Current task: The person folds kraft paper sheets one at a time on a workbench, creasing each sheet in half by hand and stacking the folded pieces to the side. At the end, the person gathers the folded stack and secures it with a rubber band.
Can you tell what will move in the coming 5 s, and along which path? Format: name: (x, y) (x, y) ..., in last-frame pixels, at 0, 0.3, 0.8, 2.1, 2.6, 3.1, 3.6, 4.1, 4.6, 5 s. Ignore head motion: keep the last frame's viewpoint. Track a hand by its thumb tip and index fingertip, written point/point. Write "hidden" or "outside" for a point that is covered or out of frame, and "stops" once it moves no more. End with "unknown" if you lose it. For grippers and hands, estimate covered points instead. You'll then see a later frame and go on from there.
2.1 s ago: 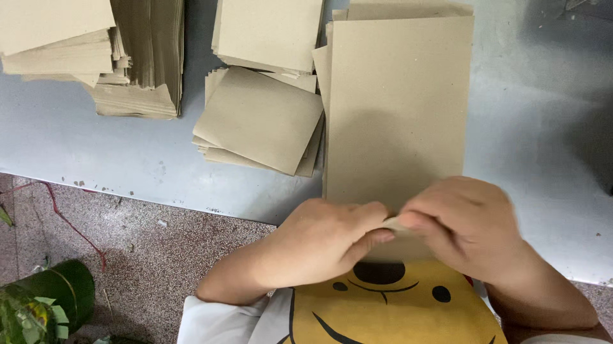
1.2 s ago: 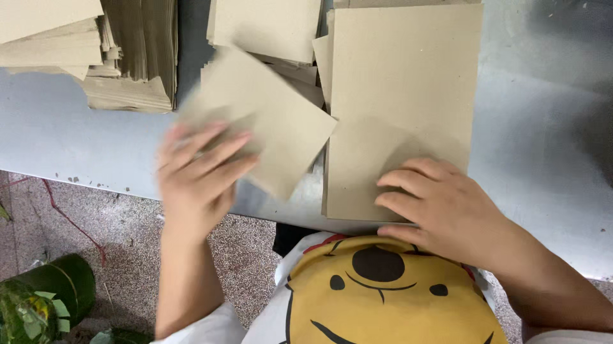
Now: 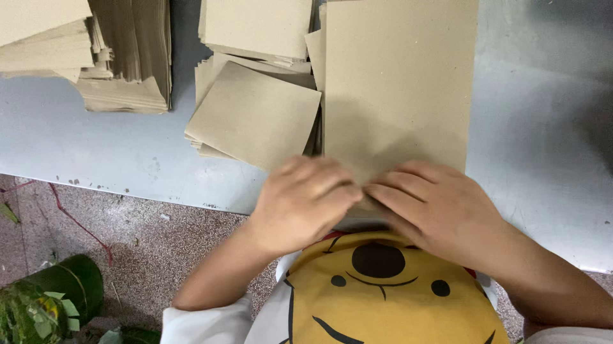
kraft paper sheet: (398, 103) (394, 172) (415, 182) (248, 121) (252, 111) (252, 111) (252, 111) (252, 111) (252, 111) hidden
kraft paper sheet: hidden hidden (399, 100) (399, 100) (399, 100) (394, 124) (410, 164) (399, 209) (326, 163) (252, 107)
left hand: (359, 199)/(359, 188) (367, 207)/(313, 106) (387, 192)/(382, 173) (197, 147)/(217, 135) (327, 222)/(319, 198) (365, 213)/(292, 104) (380, 173)/(372, 143) (383, 218)/(373, 210) (234, 182)/(252, 170) (226, 144)/(238, 135)
right hand: (390, 221)/(378, 190) (438, 215)/(440, 192) (444, 183)/(469, 135) (391, 226)/(389, 190) (397, 225)/(394, 195) (434, 225)/(427, 218) (463, 165)/(470, 119) (405, 206)/(420, 175) (419, 190)/(434, 167) (397, 220)/(401, 194)

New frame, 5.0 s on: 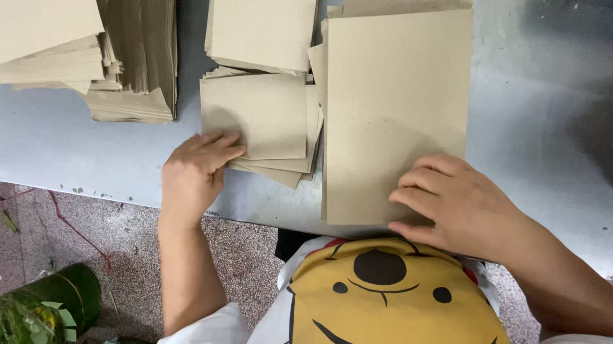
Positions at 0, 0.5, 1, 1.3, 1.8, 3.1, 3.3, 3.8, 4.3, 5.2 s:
kraft paper sheet: (397, 117) (397, 117) (396, 115) (376, 170) (403, 183) (351, 230) (241, 142) (256, 125) stops
kraft paper sheet: hidden hidden hidden (398, 116) (398, 116) (398, 116) (398, 116) (398, 111) (381, 186) (419, 183)
left hand: (227, 153)/(239, 144) (330, 226)/(336, 187) (331, 224)/(333, 195) (357, 229)/(323, 142) (367, 195)/(386, 168) (293, 240)/(307, 221) (222, 182)/(225, 167) (307, 200)/(308, 159) (393, 186)/(375, 153) (385, 191)/(373, 181)
right hand: (397, 228)/(401, 201) (392, 236)/(389, 207) (394, 226)/(391, 212) (445, 217)/(439, 209) (441, 179)/(436, 149) (397, 262)/(391, 217) (390, 234)/(388, 198) (406, 216)/(403, 206) (470, 183)/(492, 139) (457, 165)/(465, 151)

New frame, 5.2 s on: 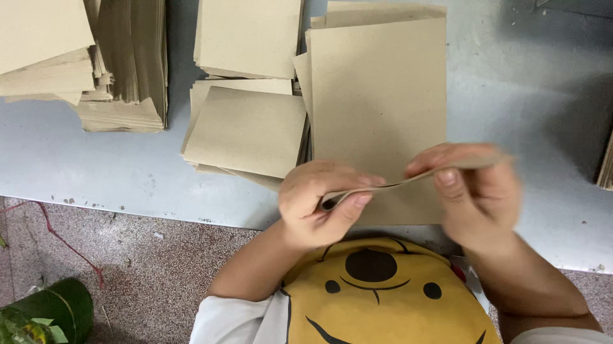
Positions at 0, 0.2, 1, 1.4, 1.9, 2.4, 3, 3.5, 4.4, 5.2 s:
kraft paper sheet: (402, 182) (398, 219) (360, 233) (243, 138) (244, 131) (244, 131) (244, 131) (244, 131) hidden hidden
kraft paper sheet: (379, 117) (379, 117) (379, 117) (379, 117) (381, 118) (362, 202) (389, 189) (407, 235) (246, 142) (246, 142)
kraft paper sheet: hidden hidden hidden hidden hidden (379, 116) (379, 116) (379, 116) (379, 116) (398, 167)
left hand: (372, 191)/(360, 183) (388, 218)/(377, 212) (319, 249)/(334, 227) (256, 183)/(257, 172) (325, 200)/(305, 166) (353, 209)/(367, 185) (340, 191)/(341, 181) (344, 246)/(338, 236) (257, 196)/(253, 163) (369, 180)/(371, 158)
right hand: (441, 165)/(448, 151) (422, 197)/(446, 162) (383, 240)/(388, 200) (381, 235)/(389, 215) (395, 227)/(396, 217) (433, 194)/(436, 165) (427, 186)/(423, 170) (462, 188)/(469, 188) (397, 224)/(390, 198) (436, 170)/(455, 121)

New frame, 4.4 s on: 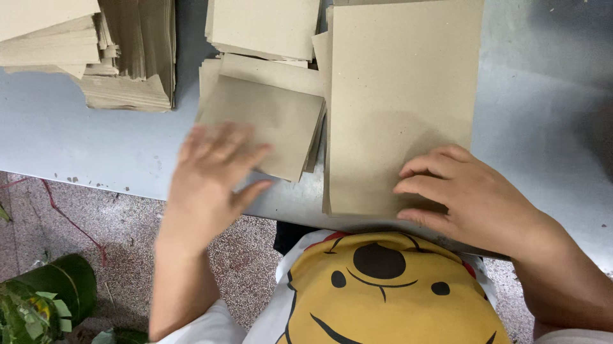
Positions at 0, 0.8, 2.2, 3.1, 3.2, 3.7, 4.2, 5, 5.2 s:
kraft paper sheet: (403, 108) (417, 160) (238, 114) (249, 108) stops
kraft paper sheet: hidden (404, 104) (404, 104) (404, 104) (404, 104) (403, 109) (400, 109) (372, 191) (415, 170)
left hand: (263, 182)/(261, 148) (383, 172)/(387, 150) (190, 141)/(212, 134) (345, 220)/(346, 201) (343, 223)/(345, 206) (341, 222)/(335, 206) (346, 223)/(342, 206) (386, 199)/(384, 153) (394, 187)/(398, 164)
right hand: (405, 218)/(400, 191) (455, 165)/(480, 114) (396, 226)/(395, 194) (396, 226)/(403, 200) (396, 224)/(402, 199) (398, 226)/(403, 200) (400, 224)/(403, 197) (463, 178)/(510, 124) (448, 162)/(444, 133)

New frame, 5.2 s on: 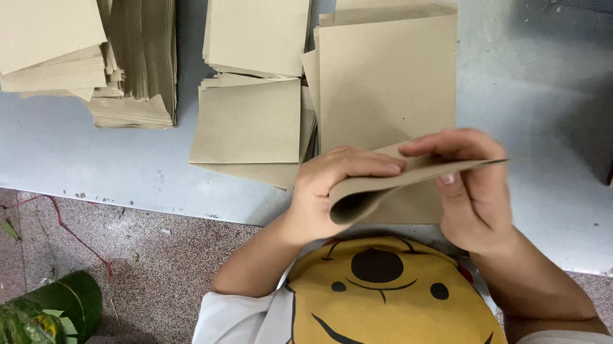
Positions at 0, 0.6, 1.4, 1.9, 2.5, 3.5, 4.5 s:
kraft paper sheet: (402, 175) (400, 162) (422, 245) (249, 145) (251, 130) stops
left hand: (387, 193)/(389, 170) (371, 179)/(375, 161) (357, 265)/(359, 248) (238, 175)/(232, 163) (336, 206)/(321, 201) (356, 206)/(348, 201) (342, 224)/(343, 199)
right hand: (438, 166)/(433, 139) (425, 169)/(433, 142) (482, 189)/(485, 185) (392, 240)/(386, 200) (398, 215)/(392, 199) (396, 219)/(386, 207) (390, 233)/(382, 206)

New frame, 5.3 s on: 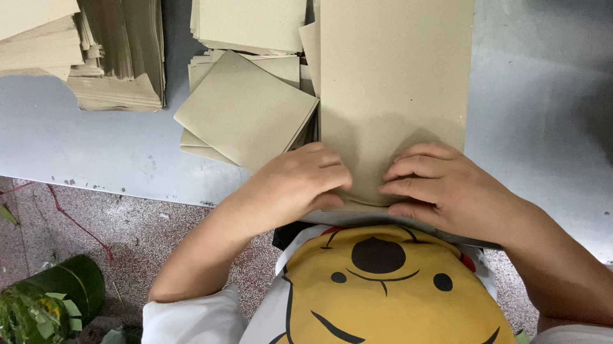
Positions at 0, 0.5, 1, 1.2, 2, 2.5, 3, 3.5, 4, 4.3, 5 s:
kraft paper sheet: (395, 99) (393, 91) (403, 164) (402, 157) (404, 224) (384, 221) (261, 120) (244, 111) stops
left hand: (343, 209)/(341, 187) (367, 193)/(328, 140) (382, 177)/(357, 144) (390, 171)/(351, 138) (396, 202)/(389, 191) (325, 232)/(343, 203) (259, 185)/(257, 148) (303, 191)/(284, 152) (345, 220)/(342, 201) (337, 196)/(334, 191) (339, 186)/(341, 179)
right hand: (390, 215)/(382, 193) (397, 187)/(400, 175) (443, 174)/(475, 120) (447, 158)/(443, 136) (406, 193)/(415, 183) (411, 187)/(427, 176) (394, 216)/(388, 179) (395, 218)/(393, 184) (400, 219)/(384, 181) (402, 212)/(384, 178) (403, 219)/(385, 179)

